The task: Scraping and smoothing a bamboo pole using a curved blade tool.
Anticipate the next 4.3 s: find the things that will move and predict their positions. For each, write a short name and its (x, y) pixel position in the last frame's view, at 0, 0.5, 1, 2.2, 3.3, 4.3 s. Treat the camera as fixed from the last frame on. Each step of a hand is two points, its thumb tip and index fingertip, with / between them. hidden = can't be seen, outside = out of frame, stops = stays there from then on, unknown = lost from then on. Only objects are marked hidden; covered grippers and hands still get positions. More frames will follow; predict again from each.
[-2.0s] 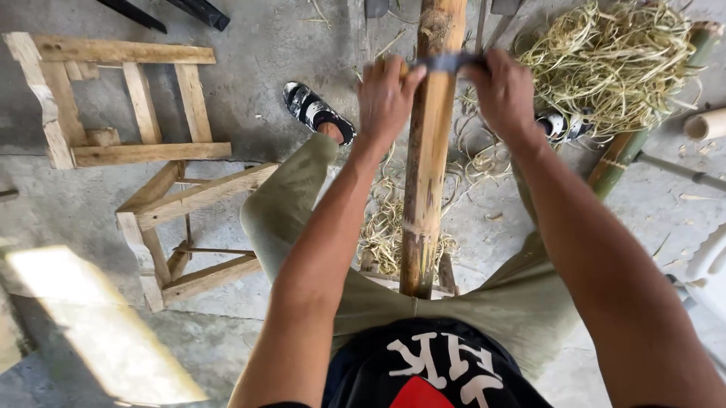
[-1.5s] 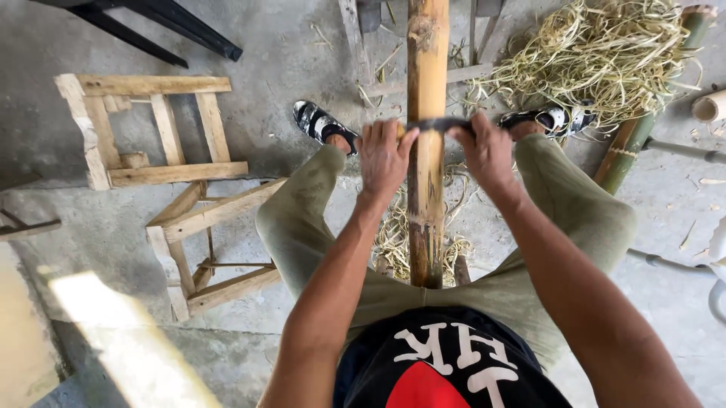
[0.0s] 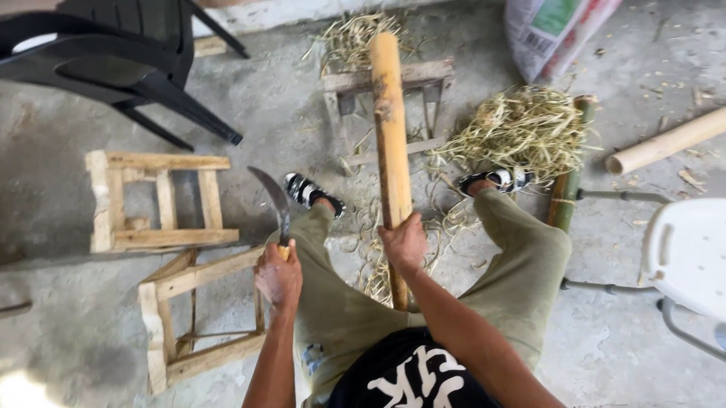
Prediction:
curved blade with wooden handle: (280, 205) (284, 202) (270, 207) (300, 189) (279, 217) (277, 219)
left hand: (292, 243)/(279, 251) (299, 239)/(283, 247) (288, 243)/(273, 253) (307, 228)/(293, 234) (286, 250)/(273, 258) (291, 253)/(278, 263)
right hand: (378, 229)/(407, 221) (382, 230)/(410, 223) (384, 233)/(411, 227) (382, 228)/(410, 224) (378, 244)/(398, 236) (385, 241)/(412, 232)

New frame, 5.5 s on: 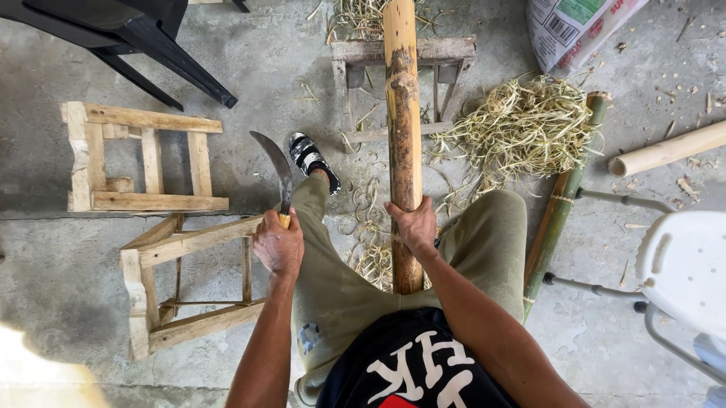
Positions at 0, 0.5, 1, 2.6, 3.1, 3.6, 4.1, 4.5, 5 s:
curved blade with wooden handle: (282, 173) (281, 172) (301, 160) hidden (399, 102) (398, 105) (403, 88) (401, 84) (405, 106)
partly scraped bamboo pole: (405, 142) (403, 149) (404, 142) (397, 166) stops
left hand: (292, 211)/(280, 220) (289, 212)/(277, 219) (303, 210)/(290, 213) (382, 79)/(370, 88) (388, 103)/(374, 113) (387, 105)/(374, 113) (393, 89)/(379, 95) (391, 86)/(375, 94) (397, 105)/(378, 110)

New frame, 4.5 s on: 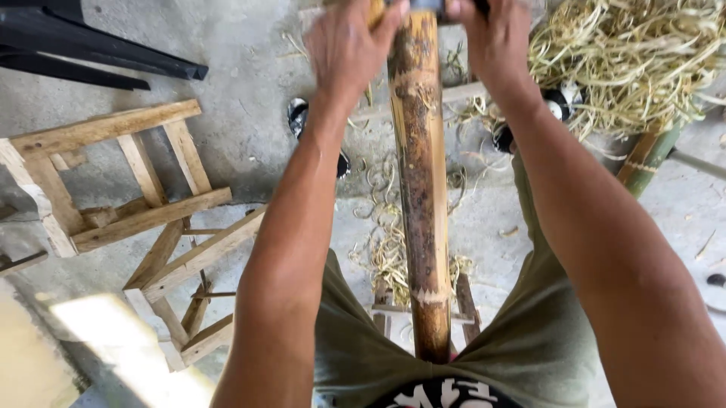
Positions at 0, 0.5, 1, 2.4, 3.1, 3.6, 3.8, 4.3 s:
curved blade with wooden handle: (424, 5) (432, 50) (437, 51) (428, 27) (433, 32) (419, 34) (415, 35) (413, 56)
left hand: (405, 20)/(378, 36) (416, 62)/(386, 69) (423, 58)/(394, 59) (415, 30)/(387, 36) (409, 60)/(387, 71) (393, 9)/(372, 18) (383, 39)/(365, 47) (388, 68)/(373, 80)
right hand: (455, 13)/(466, 8) (461, 62)/(475, 63) (461, 67)/(472, 74) (456, 34)/(470, 36) (463, 51)/(465, 49) outside/(469, 3) (469, 10)/(481, 27) (466, 31)/(480, 50)

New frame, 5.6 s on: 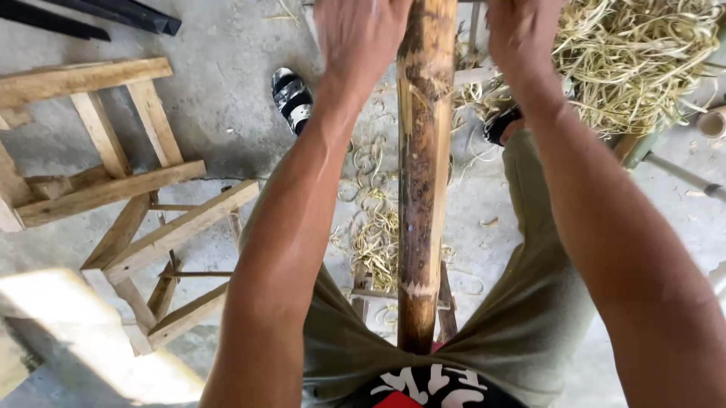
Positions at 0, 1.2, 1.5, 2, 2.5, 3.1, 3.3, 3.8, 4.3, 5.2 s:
curved blade with wooden handle: hidden (427, 50) (426, 25) (421, 44) (424, 72) (439, 59) (439, 59) (435, 60) (435, 67) (430, 246)
right hand: (502, 3)/(503, 9) (470, 30)/(478, 39) (455, 37)/(473, 20) (455, 36)/(469, 38) (454, 70)/(478, 65) (470, 57)/(491, 49) (467, 60)/(498, 54) (467, 62)/(488, 57) (474, 66)/(489, 59) (463, 246)/(473, 247)

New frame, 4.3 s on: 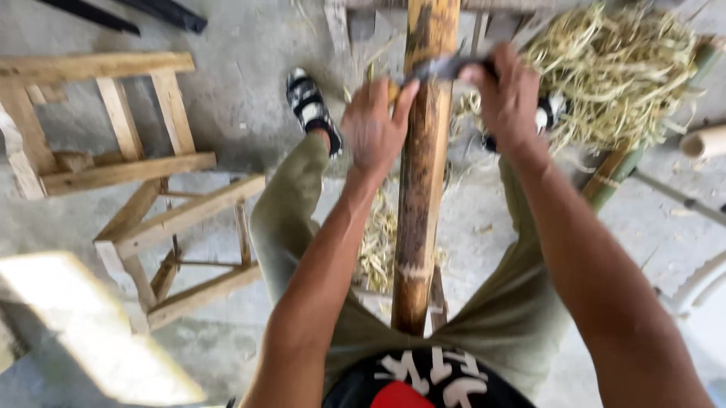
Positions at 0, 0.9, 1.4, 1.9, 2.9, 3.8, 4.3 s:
curved blade with wooden handle: (436, 68) (429, 240) (448, 55) (439, 153) (441, 89) (437, 69) (445, 112)
left hand: (416, 87)/(390, 96) (411, 239)/(393, 232) (429, 68)/(402, 69) (417, 163)/(396, 162) (425, 95)/(398, 94) (416, 86)/(394, 87) (423, 125)/(399, 116)
right hand: (469, 69)/(484, 66) (460, 242)/(469, 245) (470, 59)/(488, 65) (461, 163)/(473, 161) (457, 95)/(475, 97) (452, 84)/(467, 83) (453, 124)/(473, 122)

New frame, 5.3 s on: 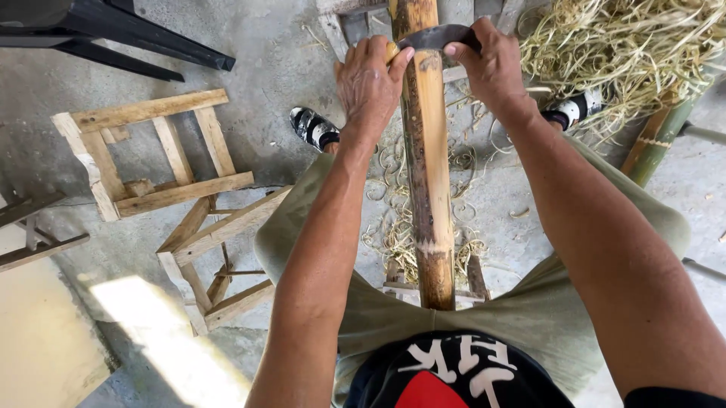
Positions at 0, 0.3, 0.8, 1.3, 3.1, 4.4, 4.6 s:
curved blade with wooden handle: (431, 37) (438, 102) (435, 186) (427, 71) hidden outside (417, 10)
left hand: (410, 54)/(389, 54) (418, 116)/(397, 111) (415, 194)/(401, 186) (405, 87)/(389, 90) unknown
right hand: (445, 51)/(466, 52) (457, 107)/(477, 110) (460, 191)/(478, 196) (451, 73)/(473, 78) outside outside (442, 11)/(469, 10)

